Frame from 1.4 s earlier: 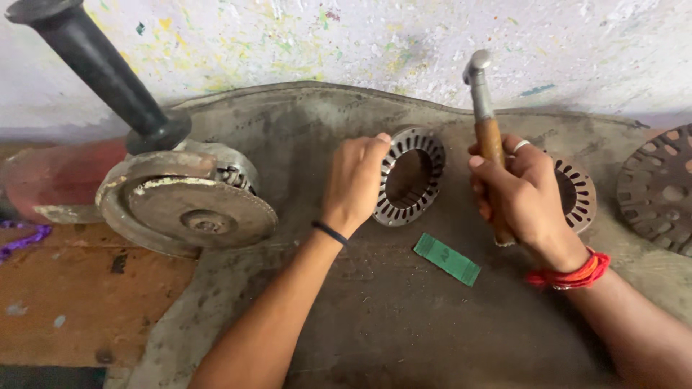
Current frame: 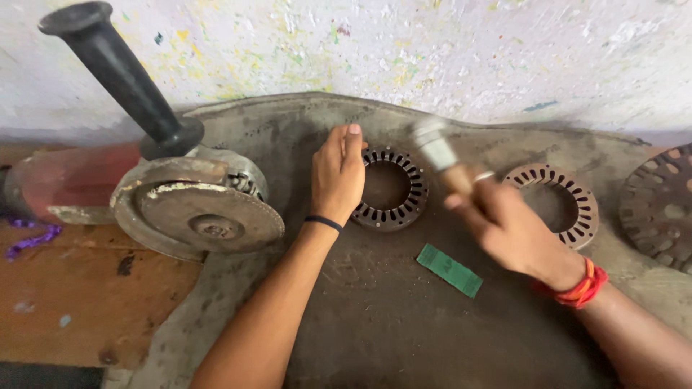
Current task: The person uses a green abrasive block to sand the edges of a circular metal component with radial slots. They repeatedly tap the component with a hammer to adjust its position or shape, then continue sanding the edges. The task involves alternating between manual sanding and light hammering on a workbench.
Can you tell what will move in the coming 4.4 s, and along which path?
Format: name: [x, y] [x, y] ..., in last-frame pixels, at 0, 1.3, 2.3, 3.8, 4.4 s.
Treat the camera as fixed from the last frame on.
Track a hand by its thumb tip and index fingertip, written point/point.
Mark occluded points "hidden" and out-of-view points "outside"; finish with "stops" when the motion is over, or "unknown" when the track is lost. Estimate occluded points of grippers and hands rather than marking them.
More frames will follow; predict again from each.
green abrasive block: [449, 270] [449, 270] [441, 224] hidden [414, 205]
left hand: [355, 125]/[359, 133] [370, 129]/[365, 146] [370, 131]/[361, 157] [370, 134]/[372, 146] [371, 135]/[371, 149]
right hand: [453, 203]/[466, 215] [431, 253]/[444, 233] [425, 234]/[427, 208] [408, 235]/[412, 224] [417, 224]/[418, 210]

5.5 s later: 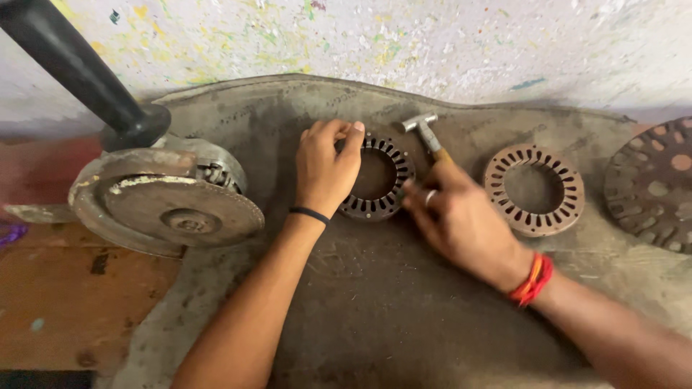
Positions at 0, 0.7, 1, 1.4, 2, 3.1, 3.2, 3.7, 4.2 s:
green abrasive block: hidden hidden hidden hidden [377, 217] [392, 209] [391, 209] [389, 212] [386, 214]
right hand: [404, 206]/[409, 195] [391, 220]/[392, 207] [391, 218]/[395, 210] [393, 215]/[394, 197] [382, 219]/[393, 217] [398, 214]/[398, 201] [403, 212]/[398, 198] [396, 215]/[394, 201] [395, 224]/[393, 208]

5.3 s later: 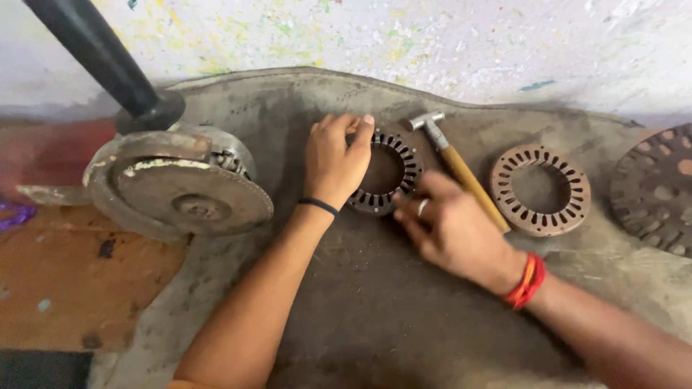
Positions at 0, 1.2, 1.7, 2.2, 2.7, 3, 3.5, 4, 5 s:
green abrasive block: hidden [397, 195] [402, 200] [407, 205] [395, 198] [394, 197] [392, 202] [389, 208] [392, 186]
right hand: [401, 213]/[398, 196] [406, 207]/[402, 190] [403, 218]/[397, 200] [411, 219]/[405, 201] [406, 213]/[400, 195] [403, 212]/[399, 196] [394, 224]/[391, 207] [393, 219]/[391, 203] [387, 250]/[399, 180]

